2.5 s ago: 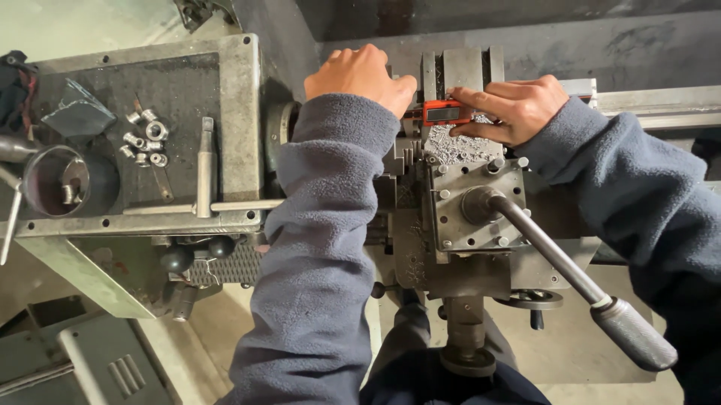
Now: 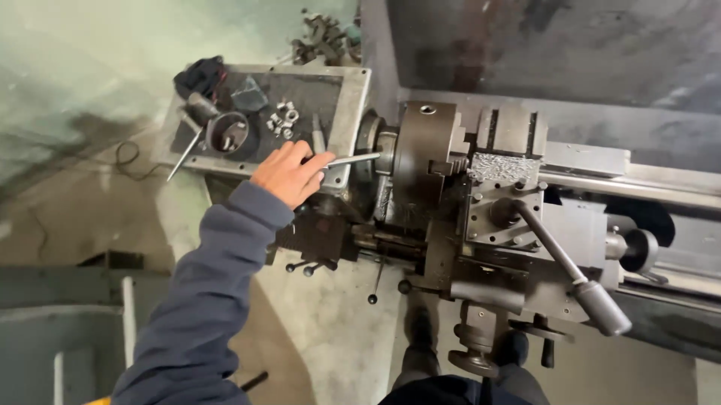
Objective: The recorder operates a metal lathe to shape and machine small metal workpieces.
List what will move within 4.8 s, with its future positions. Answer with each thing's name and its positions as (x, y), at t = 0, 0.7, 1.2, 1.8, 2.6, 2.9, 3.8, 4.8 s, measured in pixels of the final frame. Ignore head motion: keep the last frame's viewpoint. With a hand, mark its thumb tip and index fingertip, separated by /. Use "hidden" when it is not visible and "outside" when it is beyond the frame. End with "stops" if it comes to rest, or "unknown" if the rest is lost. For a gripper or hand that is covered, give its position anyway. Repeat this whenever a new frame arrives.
T-handle chuck key: (321, 159) (347, 82) (346, 119) (339, 108) (329, 106) (329, 106) (329, 106) (336, 116)
small metal workpiece: hidden (398, 169) (389, 167) (378, 162) (159, 130) hidden hidden hidden
round lathe chuck: (428, 155) (428, 155) (351, 158) stops
left hand: (318, 176)/(329, 156) (355, 89)/(353, 92) (373, 119)/(335, 114) (336, 142)/(353, 73) (167, 153)/(154, 136) (175, 164)/(167, 155) (328, 191)/(322, 171) (342, 118)/(322, 115)
right hand: (629, 204)/(632, 195) (405, 173)/(406, 172) (400, 171)/(399, 169) (392, 163)/(389, 158) (260, 162)/(259, 154) (307, 257)/(309, 245) (371, 184)/(362, 176) (397, 171)/(396, 170)

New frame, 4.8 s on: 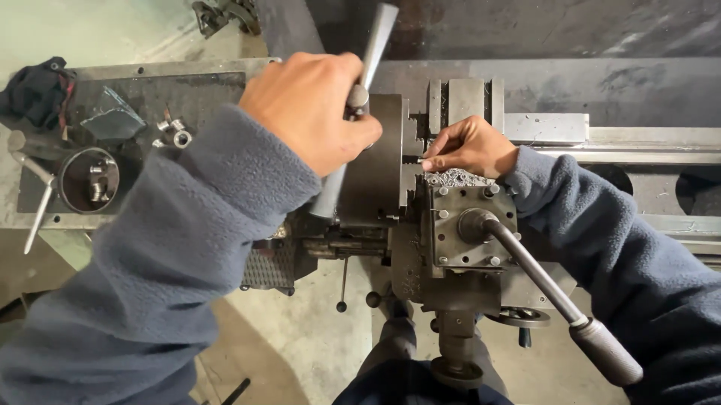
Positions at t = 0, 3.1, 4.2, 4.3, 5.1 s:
T-handle chuck key: (356, 107) (365, 101) (355, 113) (354, 108) (352, 122)
left hand: (367, 115)/(335, 106) (359, 189)/(377, 147) (395, 101)/(378, 87) (393, 84)/(373, 60) (390, 109)/(374, 124)
right hand: (429, 165)/(426, 161) (434, 181)/(427, 172) (430, 183)/(435, 181) (430, 178)/(440, 178) (473, 140)/(454, 151)

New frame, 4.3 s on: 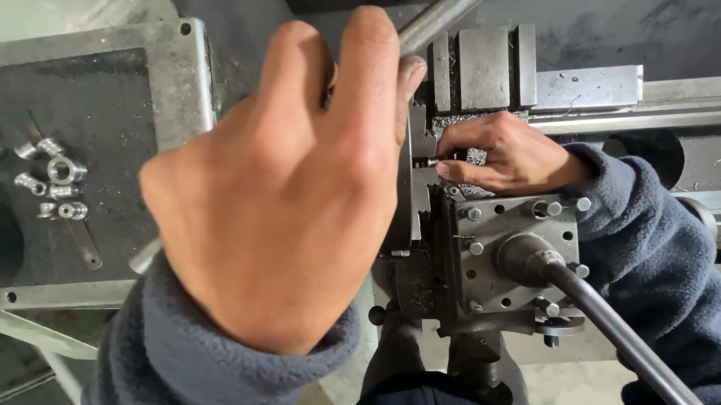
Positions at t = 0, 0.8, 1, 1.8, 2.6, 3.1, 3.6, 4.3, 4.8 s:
T-handle chuck key: (329, 110) (328, 110) (350, 65) outside hidden outside (270, 67) (370, 271) (367, 233)
round lathe chuck: (397, 174) (397, 174) (370, 197) (378, 142) stops
thin lever with black ball knob: hidden outside (339, 317) (339, 268) (339, 286) (340, 293) stops
left hand: (404, 61)/(361, 10) (402, 122)/(370, 143) (392, 131)/(368, 142) (350, 267)/(341, 262) (345, 291)/(336, 279) outside/(390, 359) (287, 207)/(233, 165) (365, 381)/(371, 380) (386, 349)/(383, 336)
right hand: (442, 173)/(453, 168) (502, 116)/(472, 129) (511, 153)/(468, 54) unknown

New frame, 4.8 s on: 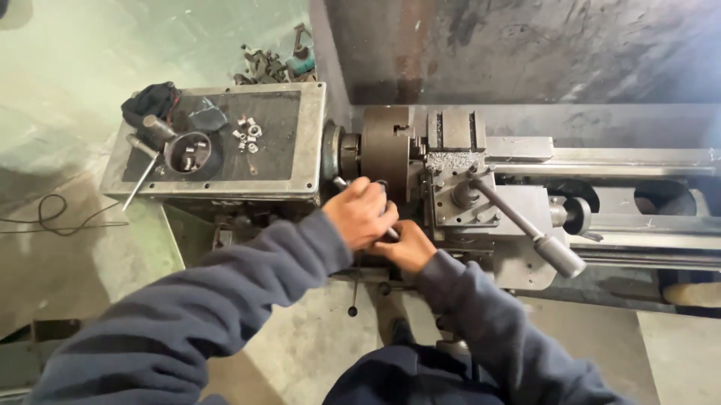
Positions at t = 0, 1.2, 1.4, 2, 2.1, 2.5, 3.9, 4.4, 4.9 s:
T-handle chuck key: (372, 211) (309, 213) (249, 186) (259, 160) stops
round lathe chuck: (386, 151) (386, 151) (386, 151) (364, 158) (365, 158) (375, 137) stops
thin lever with black ball knob: (353, 309) (353, 309) (353, 309) (353, 309) (351, 308) (344, 303) hidden (354, 275) (354, 275)
cross-slide handwheel: (454, 349) (454, 349) (454, 349) (454, 349) (454, 349) (454, 349) (428, 338) (455, 339) (453, 341)
left hand: (380, 220)/(379, 213) (309, 209)/(318, 199) (256, 193)/(259, 162) (321, 267)/(327, 253) (340, 280)/(340, 269) (348, 298)/(344, 298) (414, 351)/(429, 348) (444, 342)/(452, 320) (430, 340)/(463, 328)
right hand: (370, 253)/(375, 249) (354, 255)/(362, 224) (342, 194)/(356, 161) (330, 136)/(342, 105) (333, 136)/(351, 101) (376, 371)/(365, 348) (436, 358)/(440, 344) (449, 353)/(443, 353) (461, 365)/(458, 366)

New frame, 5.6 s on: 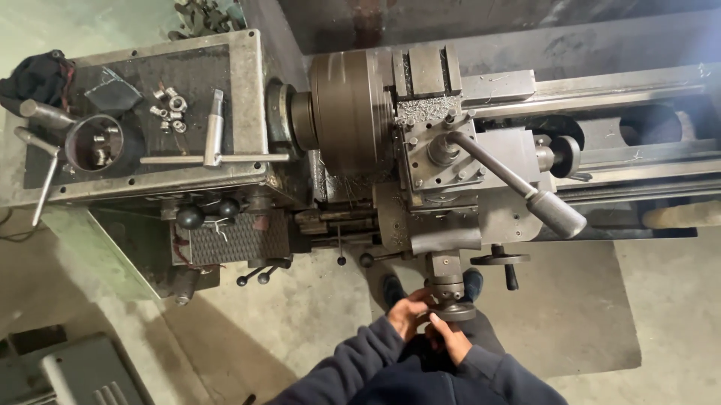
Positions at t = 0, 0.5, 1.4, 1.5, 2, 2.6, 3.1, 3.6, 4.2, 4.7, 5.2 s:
left hand: (424, 308)/(436, 289) (423, 314)/(460, 294) (457, 314)/(447, 286) (449, 314)/(447, 287) (432, 313)/(460, 314) (445, 316)/(455, 308) (456, 316)/(461, 304) (464, 315)/(462, 305) (450, 311)/(428, 309) (426, 315)/(452, 298) (434, 320)/(450, 299)
right hand: (435, 320)/(430, 326) (472, 308)/(424, 321) (454, 337)/(471, 298) (457, 335)/(470, 301) (464, 340)/(446, 325) (457, 335)/(480, 310) (445, 329)/(458, 303) (438, 324)/(456, 301) (447, 315)/(440, 308) (459, 316)/(435, 313) (465, 312)/(443, 314)

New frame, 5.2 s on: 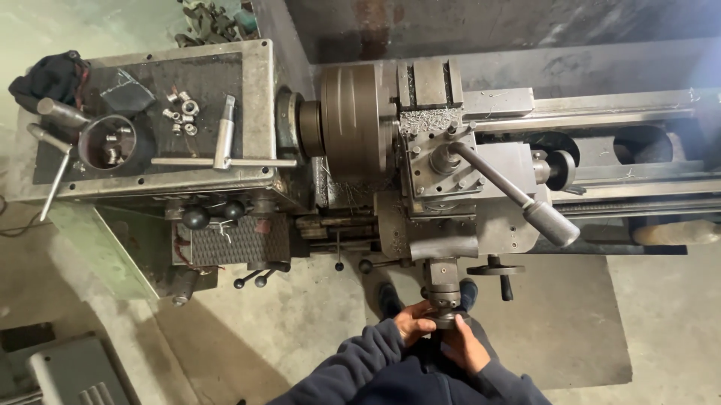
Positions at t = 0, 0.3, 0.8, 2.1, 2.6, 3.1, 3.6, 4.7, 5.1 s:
T-handle chuck key: (223, 154) (223, 154) (223, 154) (223, 154) (223, 154) (223, 154) (223, 154) (223, 154) (209, 160)
thin lever with black ball knob: (339, 264) (339, 264) (339, 264) (339, 264) (339, 264) (339, 264) (339, 264) (328, 290) (313, 293)
cross-slide handwheel: (446, 320) (447, 319) (450, 321) (446, 319) (450, 322) (451, 322) (453, 325) (452, 326) (432, 326)
left hand: (431, 324)/(447, 304) (438, 327)/(446, 305) (431, 321)/(449, 304) (435, 320)/(415, 303) (392, 310)/(392, 306) (351, 296)/(353, 300) (334, 280)/(331, 286) (325, 283)/(315, 273) (228, 190)/(224, 153)
right hand: (461, 318)/(439, 319) (455, 315)/(444, 332) (467, 313)/(435, 324) (454, 307)/(455, 326) (442, 333)/(428, 340) (459, 328)/(452, 331) (460, 338)/(450, 347) (455, 343)/(458, 357) (509, 298)/(487, 274)

